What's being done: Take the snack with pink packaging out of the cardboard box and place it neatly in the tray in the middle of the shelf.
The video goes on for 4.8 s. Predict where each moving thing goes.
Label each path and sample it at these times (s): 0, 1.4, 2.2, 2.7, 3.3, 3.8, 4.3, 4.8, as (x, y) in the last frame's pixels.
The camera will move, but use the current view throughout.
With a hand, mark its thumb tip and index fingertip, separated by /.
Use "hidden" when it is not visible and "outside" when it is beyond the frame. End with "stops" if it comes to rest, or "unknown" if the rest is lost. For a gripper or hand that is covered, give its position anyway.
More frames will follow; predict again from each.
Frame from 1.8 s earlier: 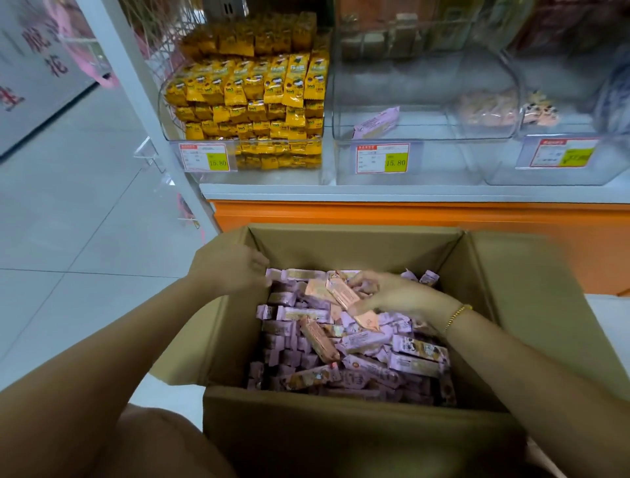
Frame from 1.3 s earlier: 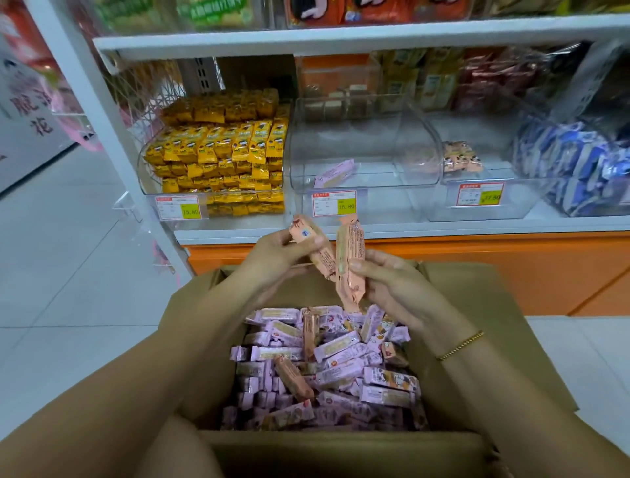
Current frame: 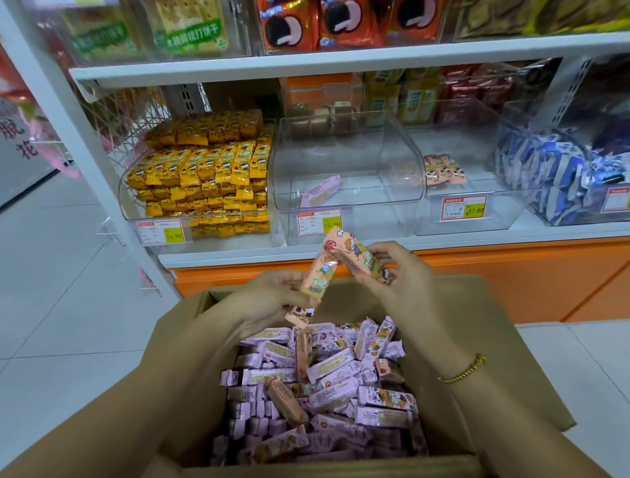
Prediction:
bunch of peach-pink snack packets: (337, 264) (453, 155) (420, 194) (422, 193) hidden hidden hidden hidden
peach-pink snack packet: (286, 402) (286, 402) (286, 402) (286, 402) (286, 402) (286, 402) (277, 348) (274, 357)
peach-pink snack packet: (303, 352) (303, 352) (303, 352) (303, 352) (303, 352) (303, 352) (298, 339) (290, 342)
left hand: (316, 307)/(324, 283) (417, 164)/(403, 154) (418, 189)/(414, 173) (417, 195)/(413, 175) (341, 257)/(333, 278) (198, 372)/(191, 356) (185, 371)/(175, 350) (215, 369)/(197, 353)
right hand: (356, 273)/(365, 249) (456, 159)/(469, 153) (418, 198)/(420, 191) (416, 197)/(433, 192) (391, 210)/(415, 214) (301, 384)/(307, 383) (281, 358)/(293, 358) (275, 367)/(282, 367)

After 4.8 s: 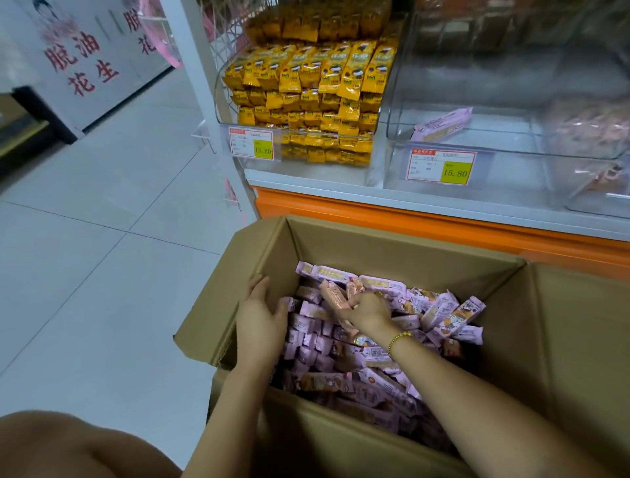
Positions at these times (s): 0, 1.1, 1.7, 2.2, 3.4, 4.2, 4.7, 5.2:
peach-pink snack packet: (337, 301) outside outside outside outside outside outside hidden
peach-pink snack packet: (355, 291) outside outside (618, 161) stops
left hand: (281, 298)/(267, 277) outside outside outside outside outside outside outside
right hand: (336, 311)/(343, 313) outside outside outside outside outside outside outside

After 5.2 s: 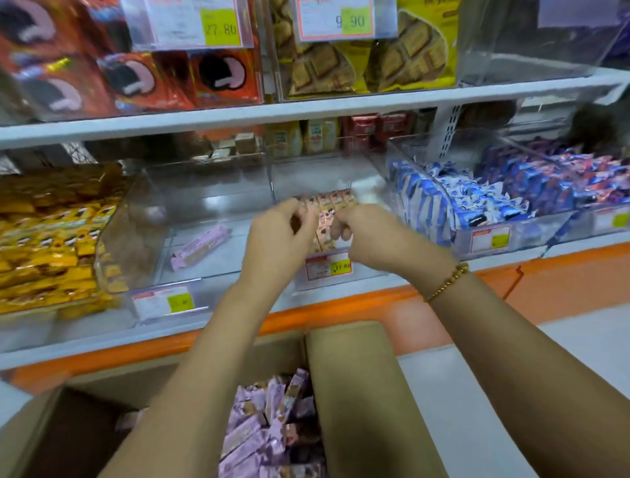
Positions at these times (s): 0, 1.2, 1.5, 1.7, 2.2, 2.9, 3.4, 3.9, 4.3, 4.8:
peach-pink snack packet: hidden hidden hidden hidden (263, 446) (323, 201) (349, 228) (339, 236) hidden hidden
lilac-pink snack packet: hidden (270, 403) (269, 403) (270, 401) (250, 422) (249, 267) (270, 244) (269, 248) (220, 253) (221, 228)
left hand: (316, 206)/(306, 228) outside outside outside (235, 449)/(228, 390) (242, 266)/(256, 282) (265, 235)/(275, 240) (260, 242)/(275, 243) (208, 249)/(230, 241) (127, 308)/(139, 271)
right hand: (358, 240)/(338, 235) (290, 417)/(280, 386) (293, 414)/(279, 386) (283, 432)/(278, 411) (269, 429)/(248, 399) (330, 170)/(331, 176) (342, 206)/(352, 208) (327, 214)/(343, 219) (214, 248)/(234, 237) (209, 232)/(230, 213)

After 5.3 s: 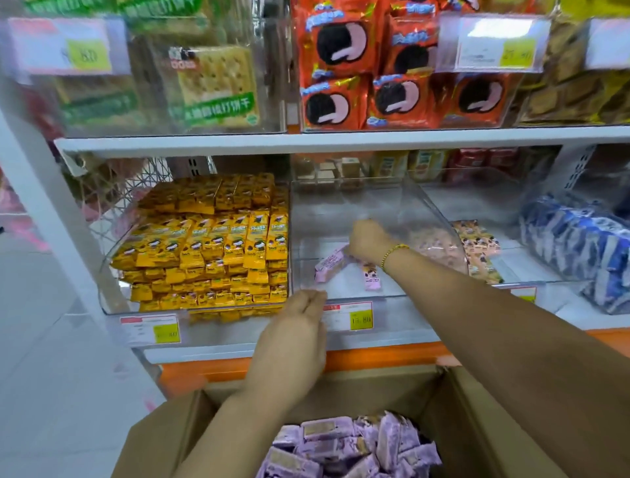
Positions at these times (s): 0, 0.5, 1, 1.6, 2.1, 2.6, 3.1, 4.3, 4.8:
lilac-pink snack packet: (371, 274) (371, 274) (371, 274) (371, 274) (325, 261) (320, 253) stops
lilac-pink snack packet: (333, 262) (324, 268) (327, 264) (326, 262) (311, 262) (306, 256) stops
left hand: (318, 317)/(326, 282) (304, 307)/(307, 277) (291, 307)/(289, 272) (292, 305)/(289, 267) (290, 306)/(289, 268) (290, 306)/(290, 272) (230, 475)/(235, 475) outside (257, 477)/outside
right hand: (344, 247)/(354, 250) (329, 266)/(329, 265) (328, 272)/(326, 260) (344, 245)/(359, 251) (307, 271)/(326, 268) (310, 250)/(323, 249) (316, 420)/(326, 415) outside outside/(291, 448)

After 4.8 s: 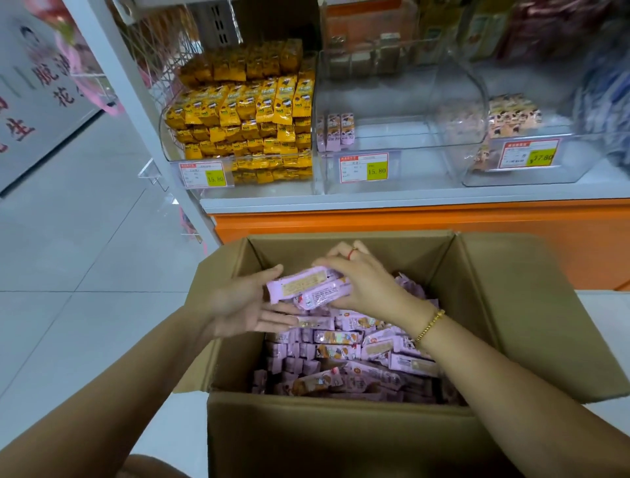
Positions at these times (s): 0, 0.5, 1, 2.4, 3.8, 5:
pair of lilac-pink snack packets: (309, 287) (350, 226) (368, 167) (362, 183) (368, 124) (369, 127)
left hand: (287, 271)/(301, 297) (351, 231)/(353, 234) (358, 186)/(341, 168) (354, 207)/(358, 180) (306, 163)/(305, 141) (233, 319)/(229, 290)
right hand: (321, 304)/(313, 264) (371, 234)/(353, 195) (379, 181)/(378, 155) (374, 201)/(380, 126) (357, 120)/(373, 130) (341, 359)/(345, 324)

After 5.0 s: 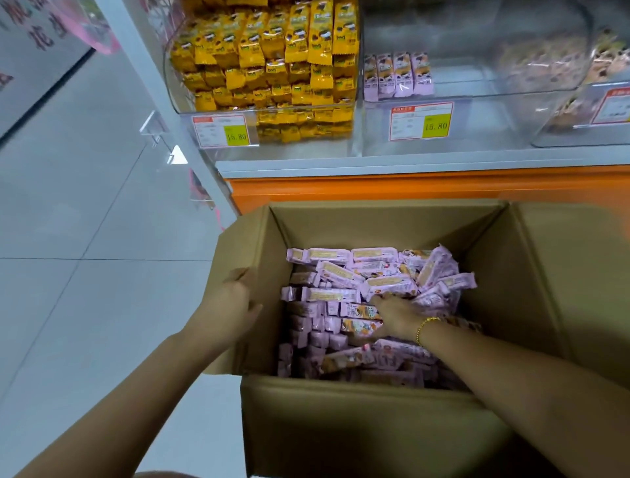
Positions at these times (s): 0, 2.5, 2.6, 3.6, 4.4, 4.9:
pair of lilac-pink snack packets: (361, 318) (433, 166) (431, 160) (485, 35) (452, 69) (452, 69)
left hand: (261, 299)/(254, 267) (437, 171)/(439, 166) (434, 170)/(432, 164) (400, 118)/(399, 79) (381, 113)/(391, 101) (312, 242)/(316, 237)

